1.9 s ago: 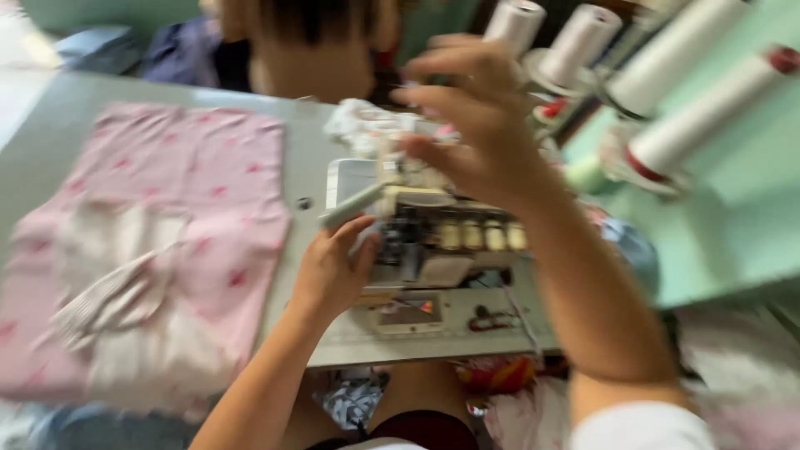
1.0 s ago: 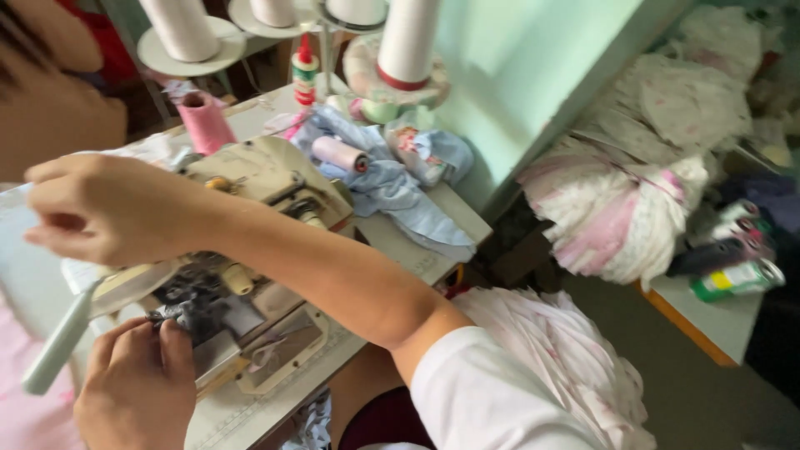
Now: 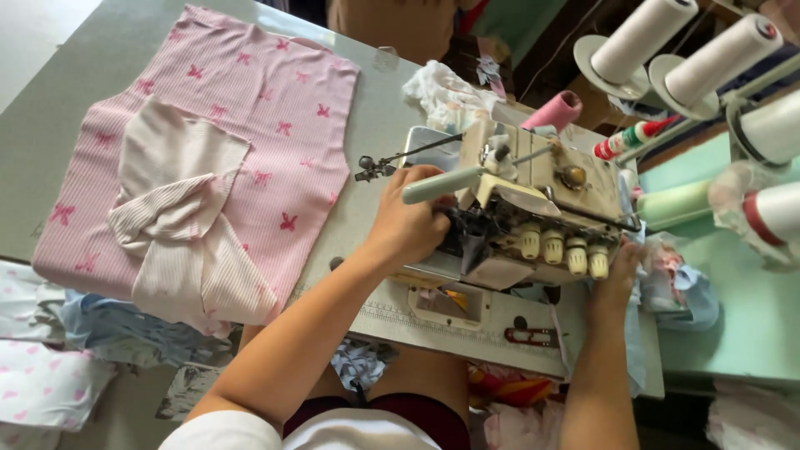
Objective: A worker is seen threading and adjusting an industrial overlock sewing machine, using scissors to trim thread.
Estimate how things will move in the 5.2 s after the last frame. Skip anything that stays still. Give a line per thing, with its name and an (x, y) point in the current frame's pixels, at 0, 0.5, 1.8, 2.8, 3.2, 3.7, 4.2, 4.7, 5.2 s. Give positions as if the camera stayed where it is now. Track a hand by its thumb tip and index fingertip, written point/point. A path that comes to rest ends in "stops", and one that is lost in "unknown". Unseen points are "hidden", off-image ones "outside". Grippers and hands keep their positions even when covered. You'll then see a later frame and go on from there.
dark red thread snips: (530, 335) (530, 335) (543, 343) (503, 322) (474, 271) (458, 308) (482, 365) (505, 356) (478, 357)
left hand: (437, 220)/(446, 198) (452, 232)/(453, 215) (443, 251)/(431, 237) (452, 222)/(449, 215) (449, 226)/(440, 229) (443, 219)/(436, 217) (443, 218)/(450, 206) (395, 183)/(403, 178) (266, 175)/(253, 163)
right hand: (635, 244)/(619, 238) (589, 222)/(595, 211) (546, 344)/(556, 334) (488, 319)/(489, 320) (460, 271)/(481, 291) (434, 300)/(458, 319) (470, 369)/(482, 374) (513, 367)/(509, 364) (491, 347)/(493, 345)

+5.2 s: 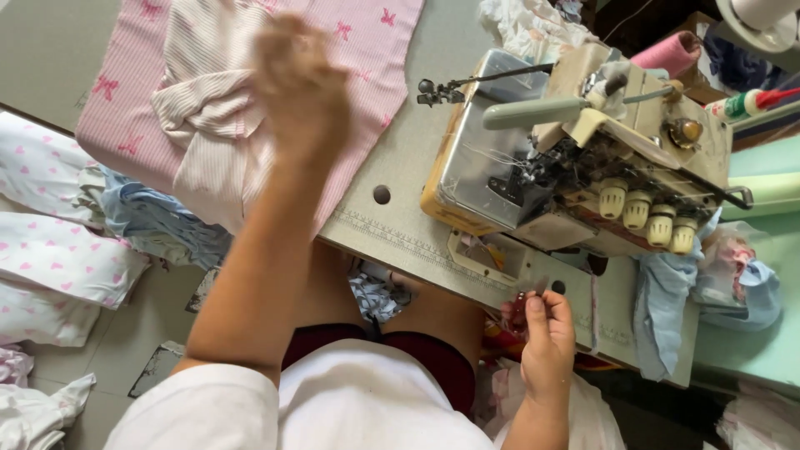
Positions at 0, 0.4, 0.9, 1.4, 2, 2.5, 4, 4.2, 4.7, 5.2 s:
dark red thread snips: (521, 306) (546, 296) (540, 288) (560, 297) (489, 247) hidden (456, 101) (499, 87) (499, 81) (507, 135)
sewing machine hinged front cover: (548, 230) (548, 230) (548, 230) (548, 230) (548, 230) (562, 228) (490, 259) stops
white sewing thread: (498, 156) (409, 130) (412, 131) (503, 145) (415, 122) stops
left hand: (337, 68)/(324, 51) (510, 178)/(521, 172) (498, 175)/(515, 182) (460, 111)/(476, 109) (465, 256)/(490, 234) (479, 200)/(485, 191) (498, 150)/(469, 96) (529, 136)/(499, 86) (499, 101)/(487, 84) (519, 149)/(511, 125)
right hand: (536, 300)/(537, 298) (540, 300)/(547, 301) (532, 295)/(540, 294) (532, 290)/(551, 295) (504, 272)/(499, 252) (552, 214)/(586, 224) (535, 224)/(543, 250) (527, 201)/(533, 234) (530, 192)/(534, 226) (533, 192)/(540, 232)

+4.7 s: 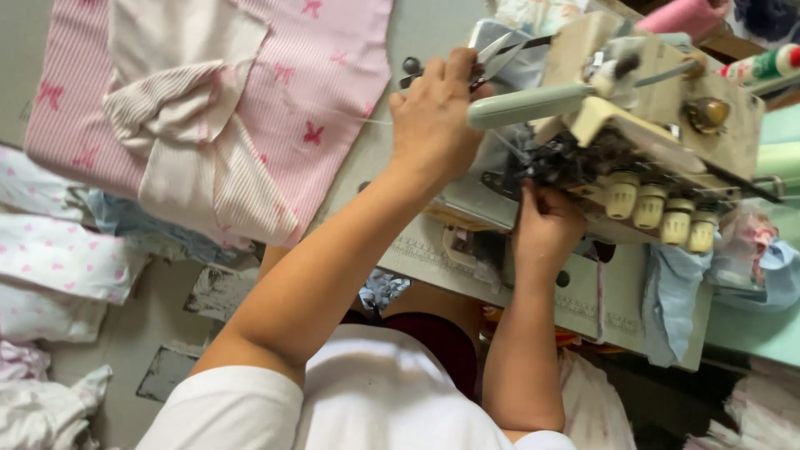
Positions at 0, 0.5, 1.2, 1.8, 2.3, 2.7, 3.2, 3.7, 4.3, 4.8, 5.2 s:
dark red thread snips: (485, 63) (496, 124) (382, 53) hidden hidden hidden hidden hidden (449, 133) stops
left hand: (485, 87)/(472, 66) (509, 141)/(500, 111) (366, 64)/(386, 66) (461, 170)/(460, 182) (467, 157)/(466, 177) (477, 158)/(478, 168) (481, 158)/(479, 170) (471, 153)/(440, 115) (477, 151)/(454, 107) (474, 150)/(455, 110) (482, 151)/(458, 115)
right hand: (526, 181)/(531, 219) (529, 182)/(536, 227) (525, 184)/(524, 230) (534, 191)/(530, 179) (541, 196)/(542, 182) (541, 202)/(542, 182) (535, 195)/(533, 192) (522, 186)/(513, 215) (524, 186)/(517, 206) (526, 180)/(512, 210) (515, 184)/(516, 198)

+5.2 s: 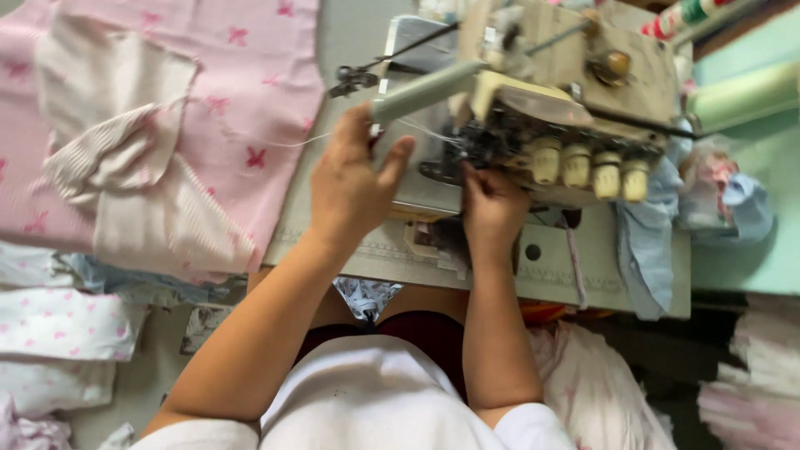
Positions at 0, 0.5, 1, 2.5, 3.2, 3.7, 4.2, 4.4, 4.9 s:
dark red thread snips: (375, 130) (383, 132) (426, 235) (437, 186) (436, 185) (435, 186) stops
left hand: (408, 143)/(379, 113) (417, 139)/(390, 112) (428, 245)/(421, 239) (441, 174)/(426, 180) (438, 177)/(424, 182) (438, 179)/(423, 181) (434, 180)/(419, 180) stops
right hand: (461, 169)/(465, 182) (475, 165)/(473, 187) (527, 262)/(482, 231) (469, 176)/(465, 190) (479, 173)/(485, 185) (475, 175)/(485, 177) (486, 177)/(499, 182) (484, 172)/(488, 172) (476, 177)/(485, 176)

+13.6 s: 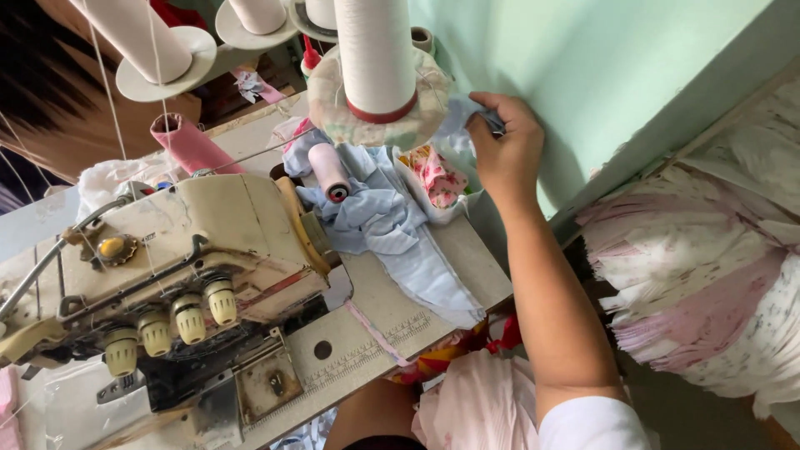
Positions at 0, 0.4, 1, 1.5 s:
small light blue fabric scrap: (472, 119) (440, 163) (427, 174) (427, 174)
right hand: (471, 117)/(471, 96) (450, 171)/(445, 163) (429, 188)/(453, 137) (342, 172)/(347, 175)

